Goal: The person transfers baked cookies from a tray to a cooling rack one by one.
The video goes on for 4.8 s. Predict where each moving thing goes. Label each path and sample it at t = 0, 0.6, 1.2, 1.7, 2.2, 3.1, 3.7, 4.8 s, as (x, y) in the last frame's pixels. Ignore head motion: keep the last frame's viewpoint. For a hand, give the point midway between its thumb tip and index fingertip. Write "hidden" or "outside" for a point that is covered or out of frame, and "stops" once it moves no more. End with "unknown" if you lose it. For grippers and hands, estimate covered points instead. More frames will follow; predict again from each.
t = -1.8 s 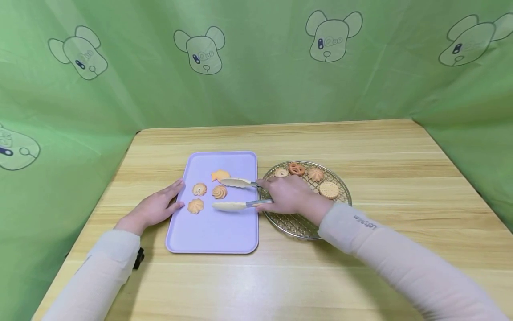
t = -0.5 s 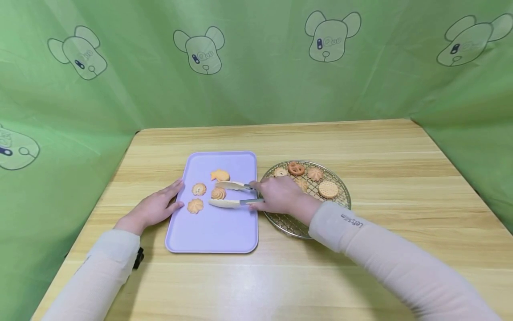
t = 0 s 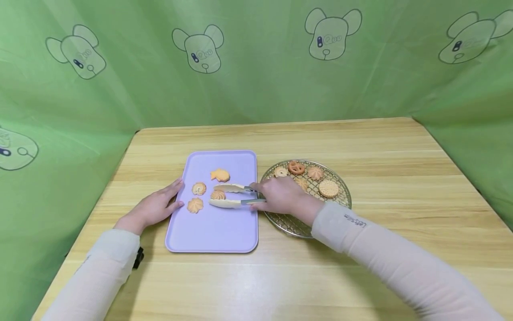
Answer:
metal tongs with cream tips: (242, 202) (249, 202) (265, 197) (282, 200) (298, 197) (328, 198) (341, 202) (346, 209)
round swirl cookie: (218, 195) (221, 196) (234, 190) (250, 192) (265, 190) (294, 190) (306, 194) (313, 203)
right hand: (263, 196) (269, 195) (286, 190) (303, 192) (319, 190) (350, 193) (363, 196) (367, 202)

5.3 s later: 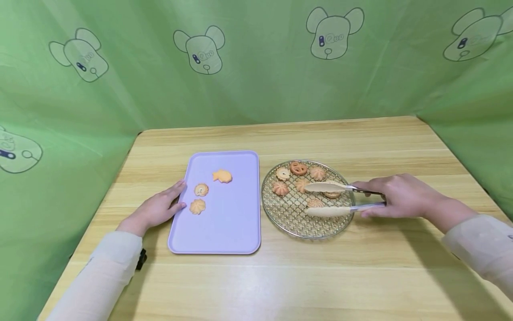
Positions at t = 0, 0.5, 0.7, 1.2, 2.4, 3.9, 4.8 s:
metal tongs with cream tips: (349, 210) (340, 207) (333, 207) (311, 205) (256, 210) (225, 212) (222, 211)
right hand: (368, 200) (358, 191) (351, 190) (329, 187) (277, 193) (246, 201) (243, 203)

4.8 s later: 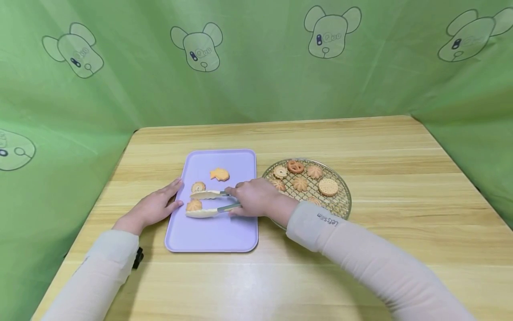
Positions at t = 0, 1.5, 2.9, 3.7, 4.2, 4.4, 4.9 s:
metal tongs with cream tips: (220, 210) (237, 201) (282, 195) (305, 195) (317, 199) stops
leaf-shaped cookie: (194, 206) (206, 196) (250, 188) (273, 188) (283, 192) stops
right hand: (240, 201) (260, 192) (305, 186) (329, 188) (339, 192) (341, 192) (344, 193)

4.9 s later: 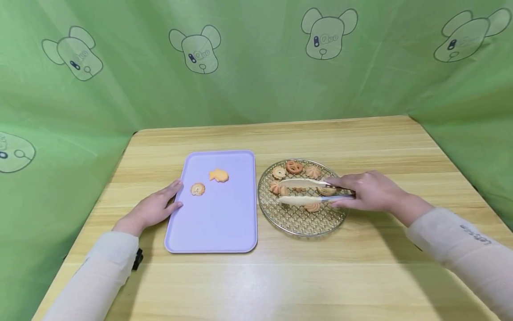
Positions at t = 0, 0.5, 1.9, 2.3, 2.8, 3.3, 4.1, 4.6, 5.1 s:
metal tongs with cream tips: (319, 200) (321, 202) (306, 204) (296, 204) (275, 201) (256, 195) (247, 188) (243, 186) (241, 185)
right hand: (342, 193) (344, 196) (326, 191) (315, 189) (295, 185) (280, 179) (269, 177) (264, 178) (262, 180)

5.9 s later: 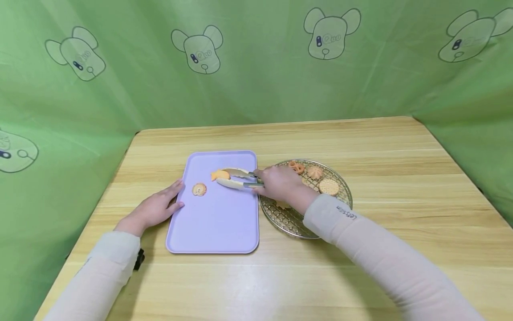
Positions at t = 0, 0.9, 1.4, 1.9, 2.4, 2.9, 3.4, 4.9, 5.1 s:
metal tongs with cream tips: (244, 185) (256, 181) (272, 180) (290, 178) (309, 181) (328, 187) (345, 194) (382, 212) (382, 212)
orange fish-shaped cookie: (220, 176) (224, 170) (239, 169) (256, 166) (273, 171) (292, 177) (303, 184) (335, 208) (335, 208)
right hand: (265, 181) (278, 178) (296, 175) (315, 174) (334, 177) (353, 184) (368, 189) (403, 207) (403, 208)

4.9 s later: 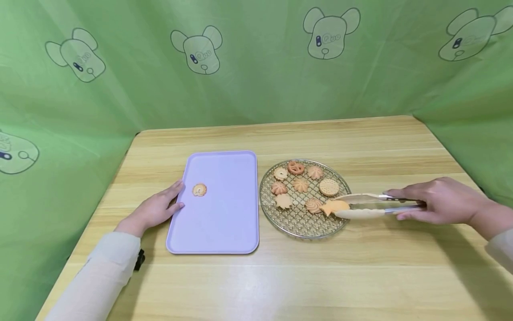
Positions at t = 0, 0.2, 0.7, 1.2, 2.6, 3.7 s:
metal tongs with cream tips: (382, 211) (383, 211) (381, 211) (368, 212) (300, 204) (250, 200)
right hand: (403, 207) (403, 207) (400, 202) (385, 199) (318, 186) (272, 182)

